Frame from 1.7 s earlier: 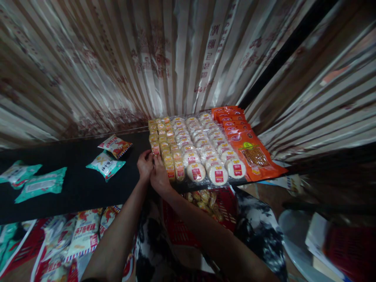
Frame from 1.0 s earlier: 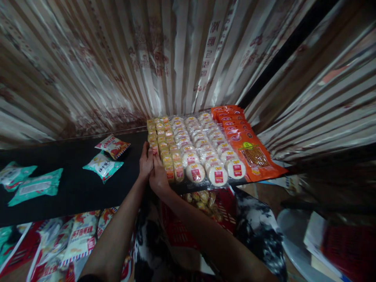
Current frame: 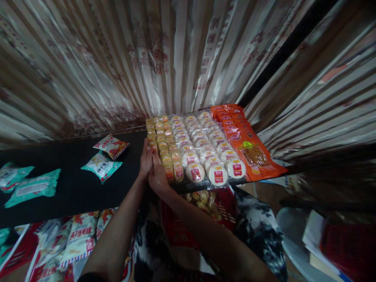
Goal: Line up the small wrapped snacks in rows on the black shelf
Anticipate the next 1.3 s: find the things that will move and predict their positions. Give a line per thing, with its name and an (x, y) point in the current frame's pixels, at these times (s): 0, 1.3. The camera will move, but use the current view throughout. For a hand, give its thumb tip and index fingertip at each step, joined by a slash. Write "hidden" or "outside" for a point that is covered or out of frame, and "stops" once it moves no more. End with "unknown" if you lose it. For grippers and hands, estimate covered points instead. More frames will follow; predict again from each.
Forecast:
left hand: (148, 147)/(148, 140) (152, 186)/(157, 183)
right hand: (150, 168)/(151, 150) (159, 207)/(152, 191)

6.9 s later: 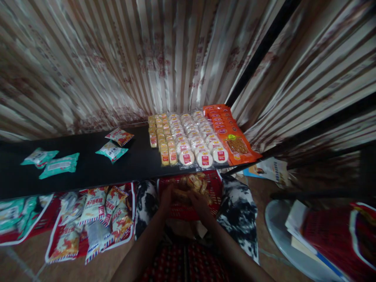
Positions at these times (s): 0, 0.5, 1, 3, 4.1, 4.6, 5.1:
small yellow wrapped snack: (180, 193) (180, 194) (181, 196) (182, 195) (178, 195) (177, 195) (172, 193)
right hand: (188, 191)/(184, 195) (188, 191)/(183, 192) (188, 191)/(183, 190) (190, 194)/(187, 193) (185, 202)/(182, 200) (184, 202)/(182, 196) (179, 201)/(179, 196)

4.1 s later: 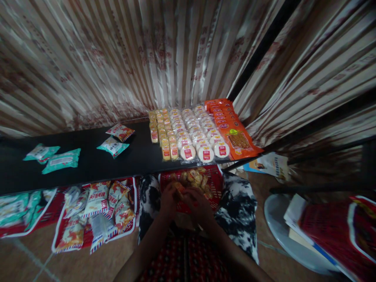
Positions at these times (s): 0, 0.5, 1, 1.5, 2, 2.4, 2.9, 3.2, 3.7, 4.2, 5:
small yellow wrapped snack: (179, 189) (178, 189) (173, 187) (169, 184) (164, 179) (159, 173) (154, 164) (153, 160) (151, 152) (151, 146) (153, 141)
left hand: (178, 188)/(177, 182) (175, 185)/(175, 180) (174, 186)/(173, 183) (172, 186)/(172, 184) (164, 182)/(162, 178) (161, 177)/(158, 172) (152, 169)/(150, 164) (151, 164)/(149, 160) (150, 156)/(149, 153) (150, 149)/(149, 146) (152, 145)/(151, 141)
right hand: (186, 195)/(183, 193) (185, 196)/(184, 190) (180, 195)/(180, 189) (177, 193)/(176, 191) (172, 188)/(170, 185) (169, 184)/(164, 179) (162, 177)/(158, 169) (159, 174)/(154, 164) (157, 167)/(154, 156) (153, 160)/(153, 149) (154, 156)/(154, 144)

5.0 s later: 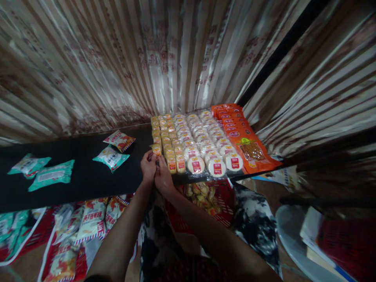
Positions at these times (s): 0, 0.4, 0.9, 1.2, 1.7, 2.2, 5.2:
left hand: (154, 155)/(154, 151) (155, 155)/(155, 152) (156, 156)/(156, 154) (157, 156)/(156, 153) (156, 158)/(155, 155) (157, 168)/(158, 164) unknown
right hand: (157, 170)/(157, 156) (157, 169)/(156, 154) (158, 170)/(156, 154) (159, 170)/(156, 154) (158, 172)/(155, 156) (160, 179)/(156, 166) (182, 201)/(178, 192)

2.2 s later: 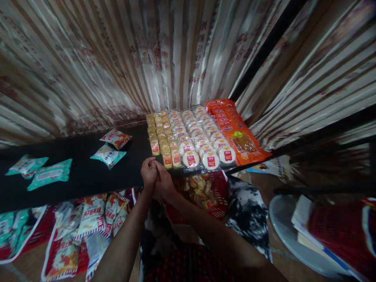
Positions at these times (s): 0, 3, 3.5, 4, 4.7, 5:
right hand: (156, 173)/(152, 161) (180, 195)/(175, 187) (183, 197)/(179, 187) (185, 199)/(181, 190) (187, 200)/(183, 190) (187, 201)/(182, 192)

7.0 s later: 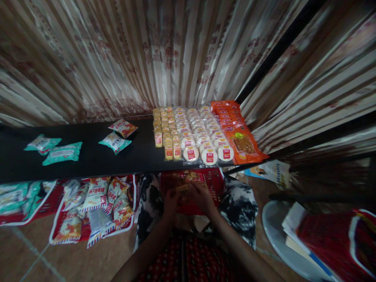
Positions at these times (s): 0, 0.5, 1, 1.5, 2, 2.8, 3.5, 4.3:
small yellow wrapped snack: (183, 188) (184, 190) (182, 189) (177, 185) (172, 182) (169, 179) (170, 178) (165, 176)
left hand: (180, 191)/(177, 190) (181, 192)/(180, 195) (180, 193)/(181, 198) (178, 193)/(182, 193) (174, 191)/(177, 191) (171, 191)/(167, 187) (170, 194)/(167, 187) (166, 188)/(163, 181)
right hand: (190, 185)/(186, 185) (190, 181)/(188, 187) (188, 181)/(187, 189) (183, 185)/(180, 180) (181, 185)/(178, 182) (176, 185)/(172, 180) (168, 188)/(169, 189) (170, 185)/(170, 178)

